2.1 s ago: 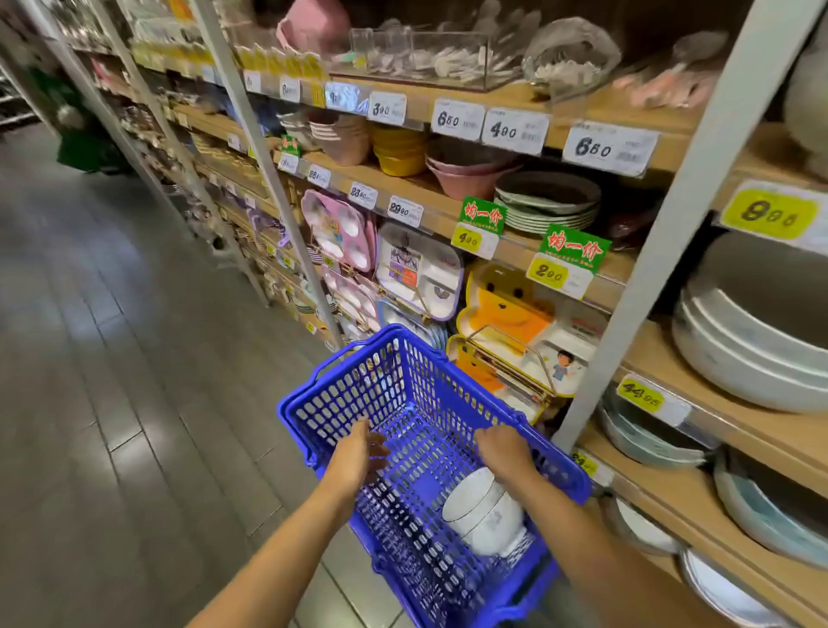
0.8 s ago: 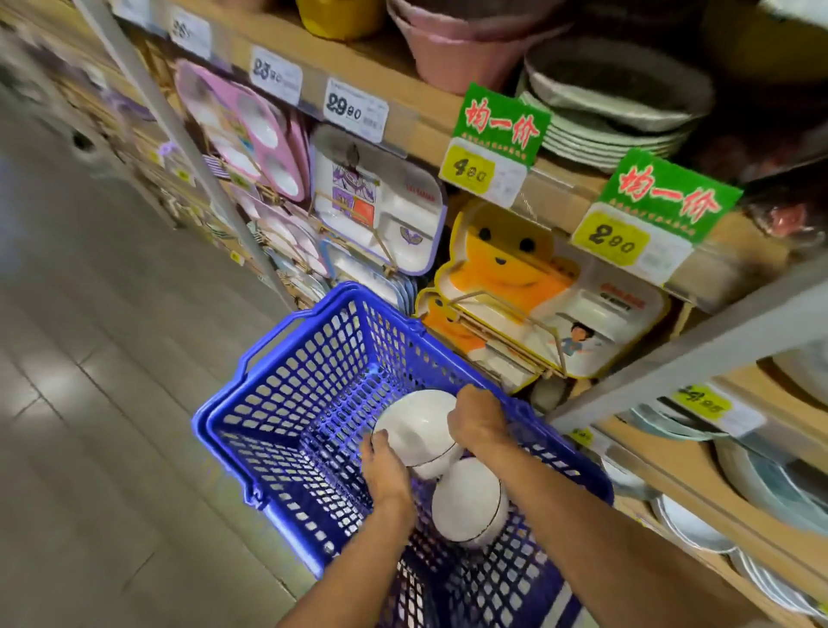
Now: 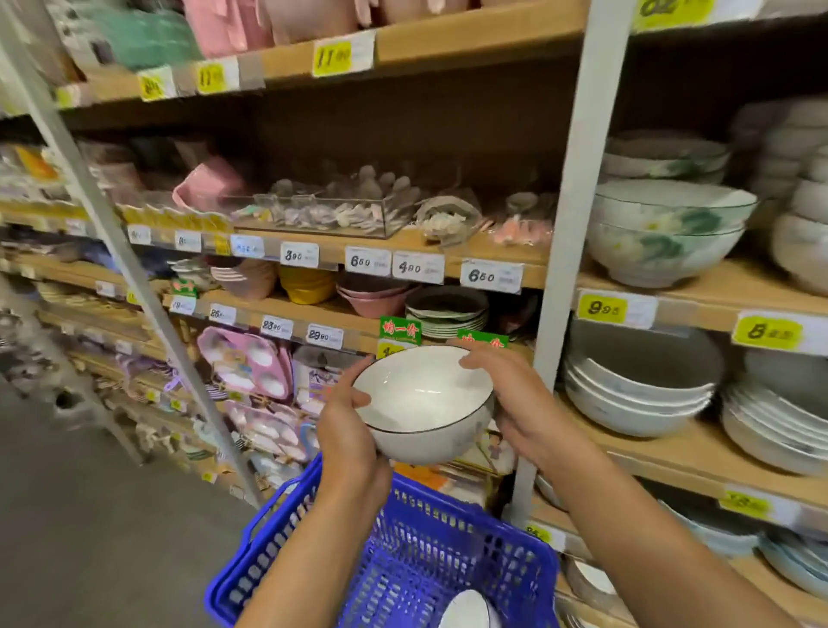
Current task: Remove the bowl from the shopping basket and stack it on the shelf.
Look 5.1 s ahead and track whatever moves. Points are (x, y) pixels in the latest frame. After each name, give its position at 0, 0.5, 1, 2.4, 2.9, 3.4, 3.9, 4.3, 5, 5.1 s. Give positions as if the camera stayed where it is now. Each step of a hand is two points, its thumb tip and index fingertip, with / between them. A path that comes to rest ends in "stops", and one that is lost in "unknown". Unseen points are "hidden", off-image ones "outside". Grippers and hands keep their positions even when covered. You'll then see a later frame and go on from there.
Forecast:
white bowl with green lotus pattern: (423, 403) (713, 394) outside outside outside outside outside outside outside outside
left hand: (367, 399)/(378, 359) (647, 330)/(698, 321) outside outside outside outside outside outside outside outside
right hand: (457, 362)/(438, 344) outside/(779, 323) outside outside outside outside outside outside outside outside

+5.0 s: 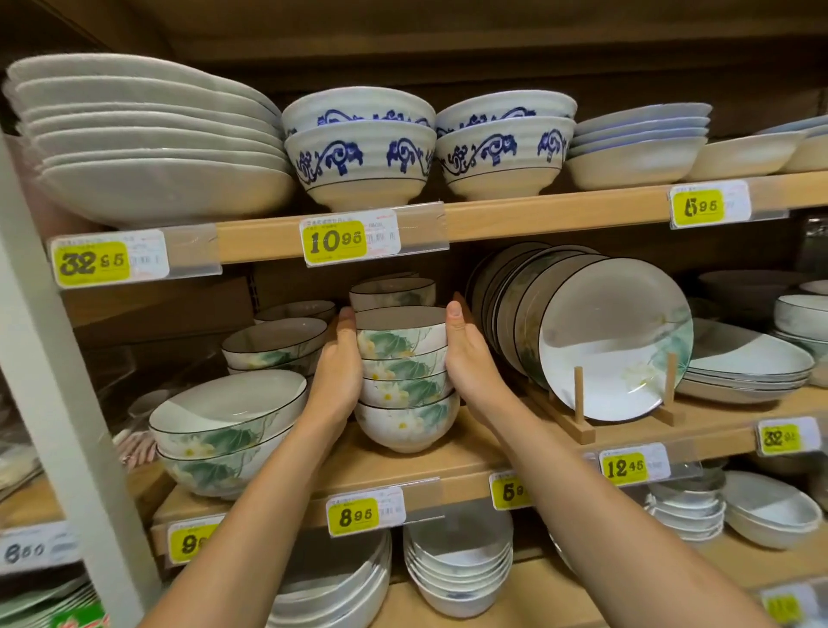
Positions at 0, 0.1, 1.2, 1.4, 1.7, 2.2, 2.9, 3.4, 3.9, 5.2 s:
left hand: (344, 303)/(388, 328) (343, 307)/(377, 340) (339, 321)/(363, 331) (325, 322)/(337, 324) (184, 511)/(254, 468) outside outside outside outside outside
right hand: (446, 302)/(418, 336) (446, 303)/(417, 337) (454, 298)/(442, 315) (471, 301)/(468, 299) (454, 393)/(442, 367) outside outside outside outside outside

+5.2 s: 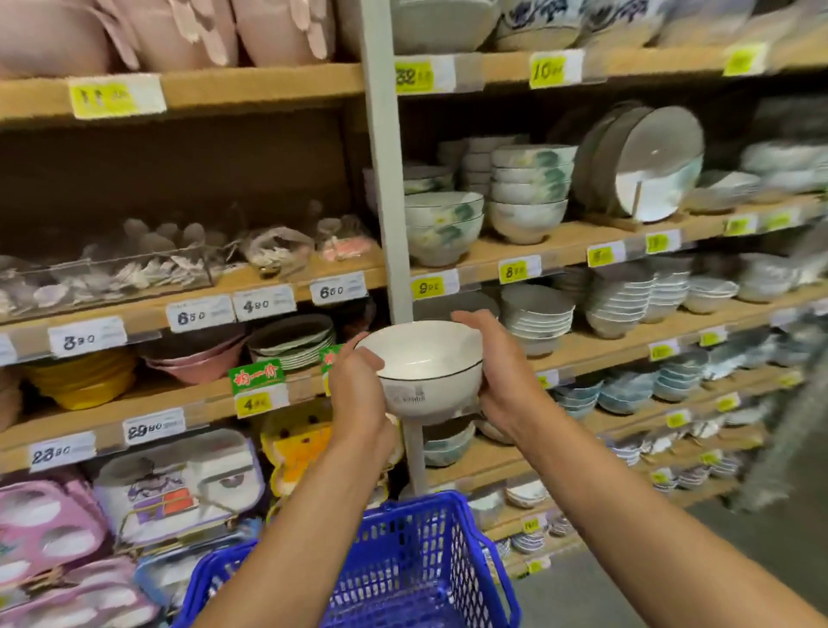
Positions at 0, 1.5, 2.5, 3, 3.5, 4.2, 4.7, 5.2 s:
white bowl with green lotus pattern: (420, 370) (615, 220) (637, 169) (643, 167) (633, 149) (578, 116) (556, 124) (543, 140)
left hand: (379, 366)/(382, 334) (597, 196)/(597, 196) (610, 143)/(617, 155) (650, 137)/(588, 156) (589, 119)/(586, 139) (540, 86)/(559, 81) (547, 100)/(531, 116) (523, 109)/(506, 139)
right hand: (459, 320)/(444, 324) (645, 187)/(605, 189) (667, 127)/(624, 149) (681, 126)/(650, 124) (677, 129)/(630, 128) (608, 116)/(570, 101) (577, 123)/(546, 113) (563, 133)/(533, 137)

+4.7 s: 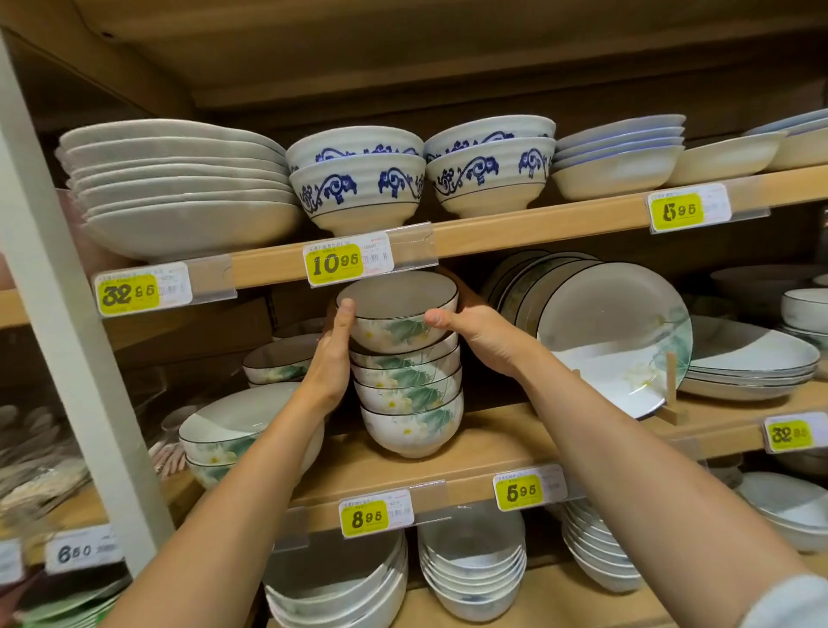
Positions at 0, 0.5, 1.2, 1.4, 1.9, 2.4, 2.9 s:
left hand: (357, 293)/(384, 296) (347, 298)/(368, 320) (348, 303)/(371, 321) (351, 300)/(372, 317) (348, 303)/(377, 324) (338, 324)/(368, 341) (335, 327)/(361, 341)
right hand: (415, 316)/(410, 289) (421, 319)/(423, 307) (429, 301)/(417, 320) (429, 303)/(419, 322) (423, 307)/(413, 327) (450, 306)/(423, 334) (454, 305)/(419, 341)

